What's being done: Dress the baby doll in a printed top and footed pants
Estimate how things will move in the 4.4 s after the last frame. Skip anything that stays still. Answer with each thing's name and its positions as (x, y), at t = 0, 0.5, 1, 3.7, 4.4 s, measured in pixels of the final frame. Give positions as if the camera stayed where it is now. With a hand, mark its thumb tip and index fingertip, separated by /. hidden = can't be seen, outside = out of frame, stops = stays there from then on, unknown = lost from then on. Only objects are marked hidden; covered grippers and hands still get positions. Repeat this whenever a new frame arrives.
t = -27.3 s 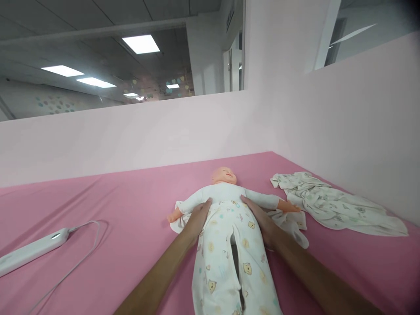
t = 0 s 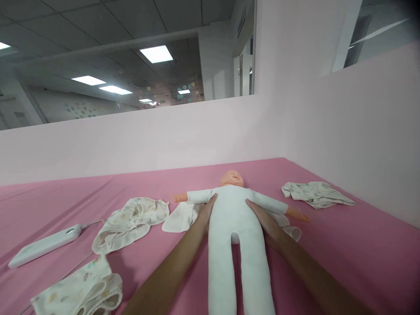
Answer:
white top with green print: (194, 217) (194, 217) (194, 217) (199, 219) (204, 207)
right hand: (248, 199)/(241, 205) (246, 199)/(243, 202) (253, 199)/(252, 203) unknown

